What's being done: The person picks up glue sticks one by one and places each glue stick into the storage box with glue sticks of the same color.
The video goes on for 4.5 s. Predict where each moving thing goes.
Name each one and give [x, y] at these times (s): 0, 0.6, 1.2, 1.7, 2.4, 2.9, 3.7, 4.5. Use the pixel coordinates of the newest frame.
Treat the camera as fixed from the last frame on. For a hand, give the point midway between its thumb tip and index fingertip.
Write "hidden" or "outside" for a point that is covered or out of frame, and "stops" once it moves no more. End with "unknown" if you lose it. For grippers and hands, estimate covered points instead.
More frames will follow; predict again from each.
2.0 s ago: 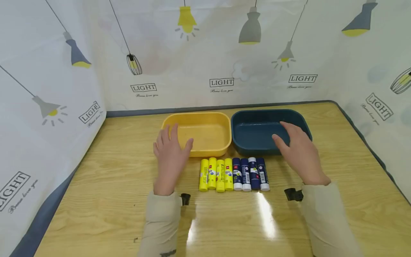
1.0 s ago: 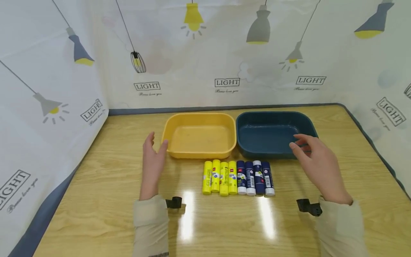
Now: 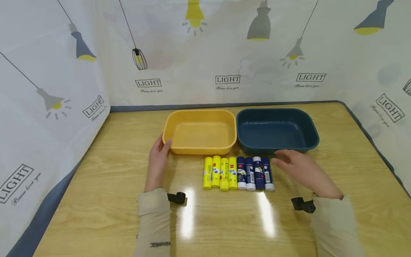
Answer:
navy blue glue stick: [267, 174] [267, 174] [267, 174] [268, 175] [270, 175] [271, 174] [274, 172] [279, 158]
right hand: [271, 155] [269, 159] [266, 157] [264, 160] [264, 161] [265, 161] [267, 158] [270, 144]

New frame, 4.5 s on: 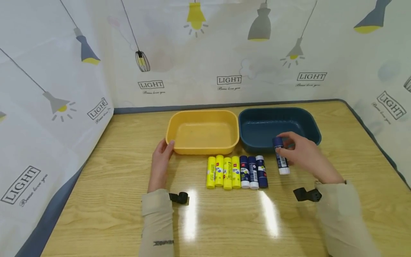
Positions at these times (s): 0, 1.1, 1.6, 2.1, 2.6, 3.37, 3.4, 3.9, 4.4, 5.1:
navy blue glue stick: [281, 156] [294, 126] [291, 129] [292, 133] stops
right hand: [273, 143] [290, 113] [284, 121] [285, 126] [285, 127] [284, 123] [283, 123] [281, 124] [281, 125] [283, 133]

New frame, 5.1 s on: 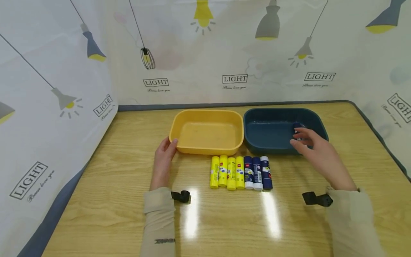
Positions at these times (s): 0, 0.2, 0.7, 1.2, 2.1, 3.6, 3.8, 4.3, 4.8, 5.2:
navy blue glue stick: [266, 173] [266, 173] [266, 173] [266, 173] [266, 173] [271, 171] [273, 163] [289, 135] [288, 128] [290, 129]
right hand: [290, 134] [289, 136] [287, 139] [279, 145] [263, 159] [264, 159] [267, 151] [281, 126] [281, 118] [285, 121]

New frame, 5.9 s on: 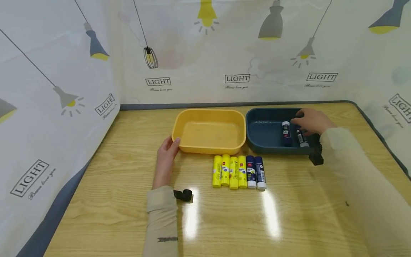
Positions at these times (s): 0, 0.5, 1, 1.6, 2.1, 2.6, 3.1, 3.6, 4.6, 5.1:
right hand: [288, 119] [288, 121] [283, 124] [275, 135] [269, 142] [261, 150] [256, 158] [256, 161] [259, 162] [260, 160]

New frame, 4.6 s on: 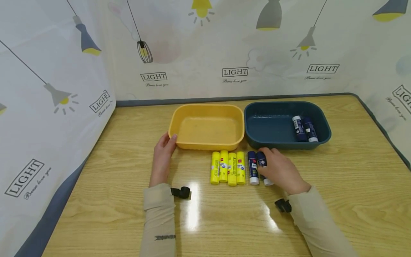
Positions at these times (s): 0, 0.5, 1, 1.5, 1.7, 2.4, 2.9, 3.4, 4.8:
navy blue glue stick: [265, 168] [266, 167] [268, 162] [274, 149] [277, 141] [286, 119] [288, 123] [292, 129] [292, 129]
right hand: [258, 158] [259, 156] [260, 152] [266, 139] [271, 131] [277, 110] [279, 115] [282, 114] [268, 123]

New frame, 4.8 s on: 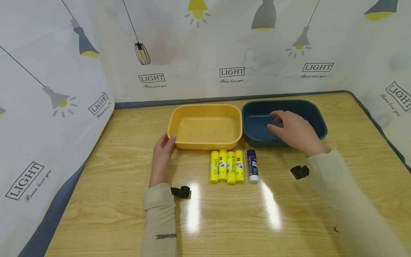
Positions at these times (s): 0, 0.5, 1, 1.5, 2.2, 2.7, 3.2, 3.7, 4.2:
right hand: [265, 122] [263, 130] [263, 135] [258, 141] [250, 153] [248, 155] [249, 157] [250, 158] [250, 153]

